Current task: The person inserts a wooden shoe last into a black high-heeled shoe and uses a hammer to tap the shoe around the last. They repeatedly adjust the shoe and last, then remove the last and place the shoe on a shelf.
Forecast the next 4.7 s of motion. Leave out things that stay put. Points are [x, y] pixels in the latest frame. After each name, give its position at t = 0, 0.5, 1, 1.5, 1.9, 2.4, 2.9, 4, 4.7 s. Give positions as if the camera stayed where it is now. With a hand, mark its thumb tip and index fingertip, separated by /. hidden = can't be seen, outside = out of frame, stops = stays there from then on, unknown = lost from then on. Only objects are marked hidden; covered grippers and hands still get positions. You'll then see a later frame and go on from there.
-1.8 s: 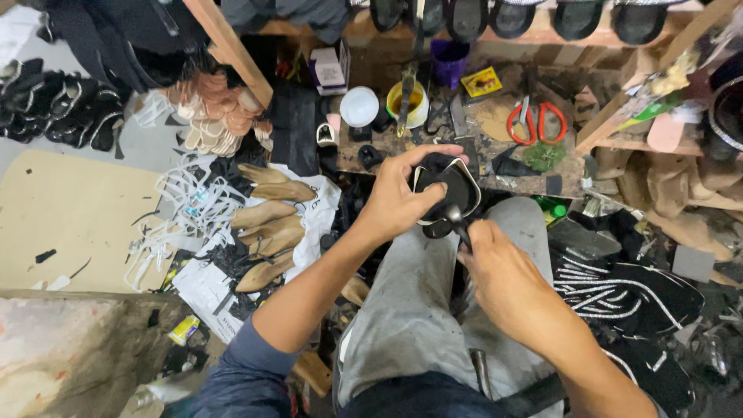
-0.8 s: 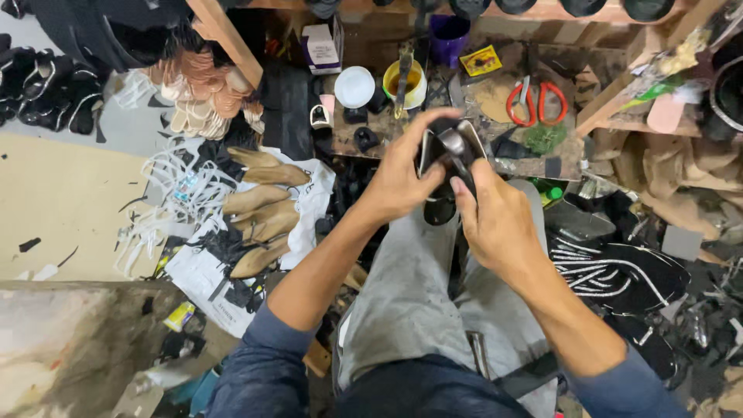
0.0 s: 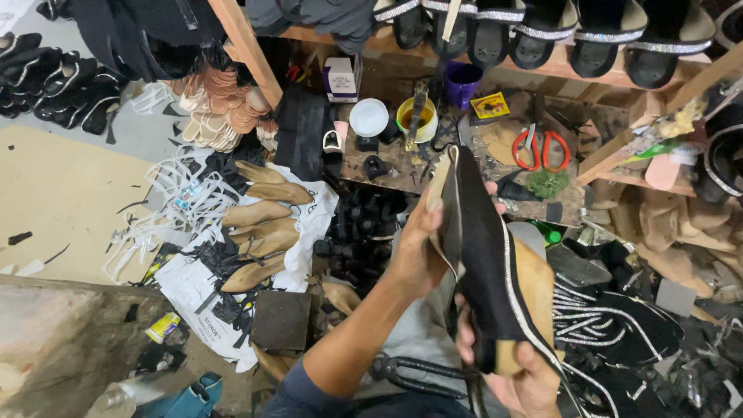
black rhinestone-trimmed shoe on wooden last: [490, 265] [453, 241] [447, 186] [473, 246] [471, 248] [483, 249] [484, 249] [470, 206] [468, 267]
black metal pincers: [420, 374] [420, 374] [407, 373] [475, 323] [522, 297] [532, 294] [522, 294] [542, 317] [450, 337]
left hand: [429, 208]/[459, 176] [393, 228]/[477, 245] [431, 212]/[413, 149] [501, 264]/[501, 229] [502, 266]/[516, 240] [502, 266]/[520, 241] [512, 272]/[531, 244] [472, 216]/[435, 166] [419, 302]/[434, 281]
right hand: [527, 348]/[479, 292] [427, 321]/[477, 278] [422, 381]/[427, 348] [479, 345]/[479, 317] [510, 319]/[502, 294] [512, 312]/[511, 293] [508, 305]/[519, 299] [559, 305]/[535, 313] [437, 352]/[437, 332]

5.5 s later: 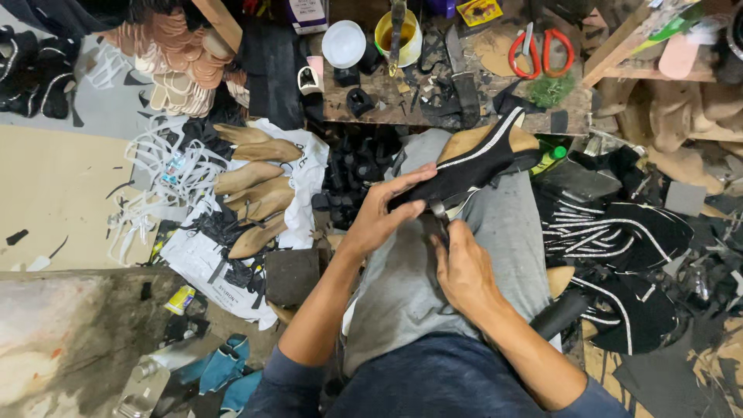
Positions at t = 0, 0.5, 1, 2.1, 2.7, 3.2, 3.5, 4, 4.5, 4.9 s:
black rhinestone-trimmed shoe on wooden last: [467, 166] [470, 166] [468, 175] [409, 157] [380, 156] [481, 142] [488, 162] [477, 150] [483, 151] [490, 151]
black metal pincers: [445, 229] [458, 221] [437, 270] [442, 277] [442, 277] [554, 239] [527, 208] [521, 180] [532, 178] [536, 175]
left hand: [424, 208]/[434, 175] [432, 193]/[430, 162] [420, 216]/[428, 178] [359, 158]/[432, 157] [337, 150]/[392, 130] [472, 183]/[475, 102] [482, 177]/[497, 134] [491, 163]/[498, 119] [505, 153]/[506, 121] [512, 152]/[517, 126]
right hand: [435, 236]/[448, 233] [450, 225]/[465, 222] [450, 263]/[457, 241] [444, 287]/[444, 259] [443, 296]/[458, 277] [523, 251]/[533, 236] [529, 232]/[531, 214] [532, 208]/[535, 192] [540, 207]/[540, 185] [547, 202]/[543, 181]

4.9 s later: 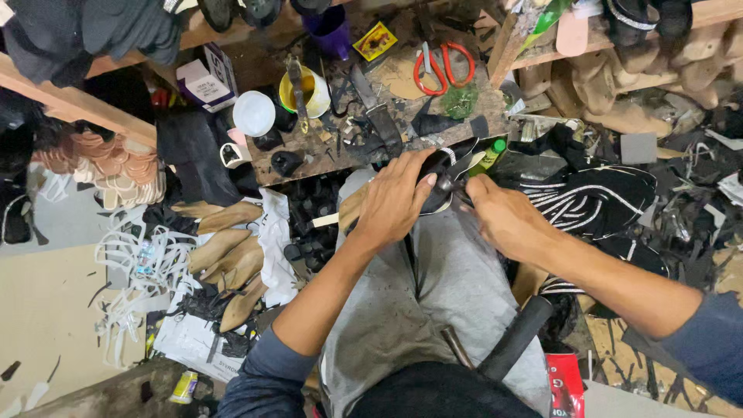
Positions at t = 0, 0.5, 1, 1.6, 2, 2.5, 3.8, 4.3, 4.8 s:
black rhinestone-trimmed shoe on wooden last: [412, 183] [410, 188] [412, 193] [418, 201] [411, 190] [413, 191] [415, 186] [404, 205] [383, 196]
black metal pincers: [462, 195] [473, 196] [434, 345] [443, 340] [443, 340] [443, 340] [443, 340] [443, 340] [426, 337]
cobbler's hammer with black handle: [513, 341] [513, 341] [513, 341] [565, 327] [496, 210] [480, 218] [550, 219] [513, 376] [511, 376]
left hand: [432, 180]/[431, 153] [434, 177]/[427, 155] [445, 181]/[431, 160] [409, 237]/[419, 168] [409, 213]/[429, 157] [410, 213]/[431, 163] [408, 210]/[417, 168] [456, 214]/[452, 169] [360, 223]/[340, 204]
right hand: [484, 214]/[474, 196] [464, 215]/[469, 201] [464, 350]/[457, 325] [586, 338]/[573, 314] [468, 224]/[473, 218] [462, 226]/[473, 203] [517, 208]/[507, 217] [525, 362]/[525, 347] [433, 338]/[435, 318]

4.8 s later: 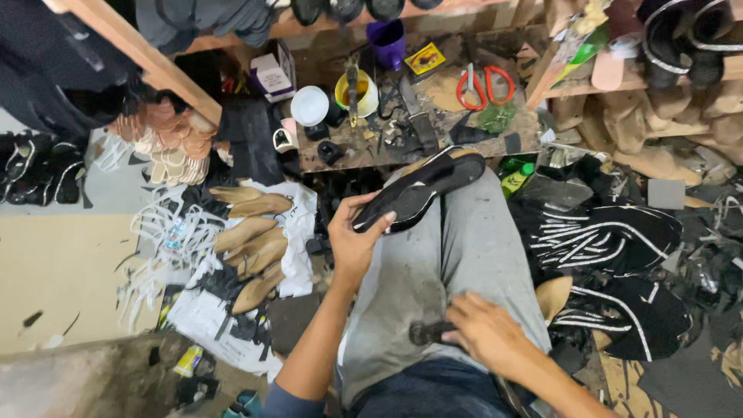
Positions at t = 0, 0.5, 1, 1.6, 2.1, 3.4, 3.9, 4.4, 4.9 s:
black rhinestone-trimmed shoe on wooden last: [418, 189] [423, 189] [429, 196] [433, 191] [437, 189] [433, 192] [433, 199] [460, 216] [455, 212]
black metal pincers: [439, 333] [441, 251] [433, 260] [433, 262] [435, 244] [437, 332] [444, 328] stops
cobbler's hammer with black handle: [518, 386] [516, 383] [516, 383] [516, 383] [516, 383] [516, 383] [542, 401] [507, 247] [491, 272]
left hand: [393, 211]/[377, 192] [408, 229]/[412, 180] [406, 250]/[417, 206] [406, 232]/[411, 201] [411, 223]/[413, 193] [419, 201]/[412, 183] [407, 240]/[401, 194] [428, 249]/[427, 217] [427, 251]/[422, 214]
right hand: [445, 336]/[449, 316] [432, 277]/[427, 268] [422, 268]/[432, 261] [454, 278]/[449, 261] [447, 265]/[448, 254] [440, 345]/[433, 312] [557, 395]/[546, 382] [488, 268]/[495, 258] [475, 271]/[481, 266]

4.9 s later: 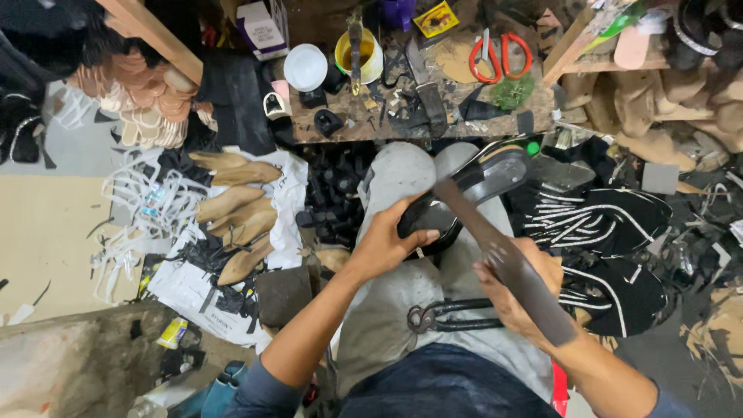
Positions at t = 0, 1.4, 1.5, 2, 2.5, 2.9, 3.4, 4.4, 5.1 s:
black rhinestone-trimmed shoe on wooden last: [464, 194] [459, 215] [454, 216] [409, 196] [405, 203] [375, 189] [410, 147] [470, 168] [470, 172]
black metal pincers: [455, 316] [455, 316] [455, 316] [455, 316] [455, 316] [455, 316] [444, 309] [561, 135] [568, 198]
cobbler's hammer with black handle: [509, 265] [537, 330] stops
left hand: [433, 234]/[428, 194] [387, 226]/[414, 204] [383, 222]/[411, 201] [341, 190]/[430, 173] [336, 187]/[431, 183] [338, 163]/[367, 143] [416, 126]/[405, 102] [499, 160]/[503, 123] [498, 168]/[510, 132]
right hand: [482, 256]/[487, 252] [527, 233]/[525, 213] [498, 229]/[492, 208] [426, 283]/[456, 236] [419, 295]/[447, 252] [442, 285]/[433, 280] [447, 319]/[452, 300] [512, 155]/[536, 145] [547, 215]/[531, 218]

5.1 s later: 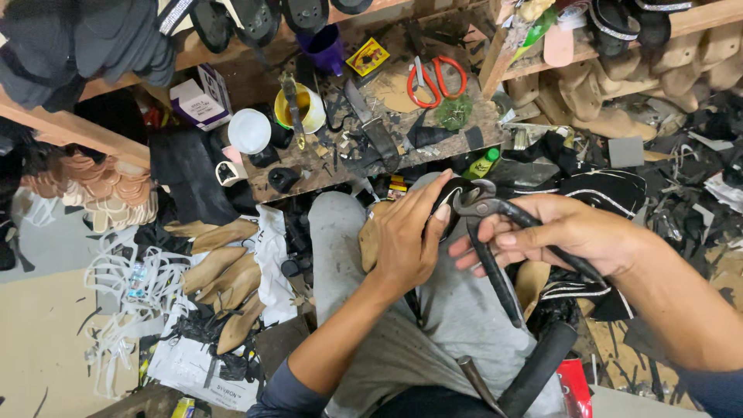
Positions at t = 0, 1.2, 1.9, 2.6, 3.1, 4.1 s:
black rhinestone-trimmed shoe on wooden last: [418, 215] [409, 224] [408, 218] [417, 229] [412, 232] [412, 242]
black metal pincers: [511, 232] [461, 218] [448, 207] [449, 211] [453, 211] [459, 217]
left hand: [445, 205]/[447, 169] [437, 210]/[432, 165] [419, 202]/[421, 168] [420, 199]/[429, 177] [423, 197]/[436, 182] [425, 196]/[441, 190]
right hand: [501, 245]/[488, 249] [465, 233]/[472, 221] [487, 225]/[482, 210] [459, 228]/[473, 208] [460, 233]/[478, 215] [452, 236]/[453, 228]

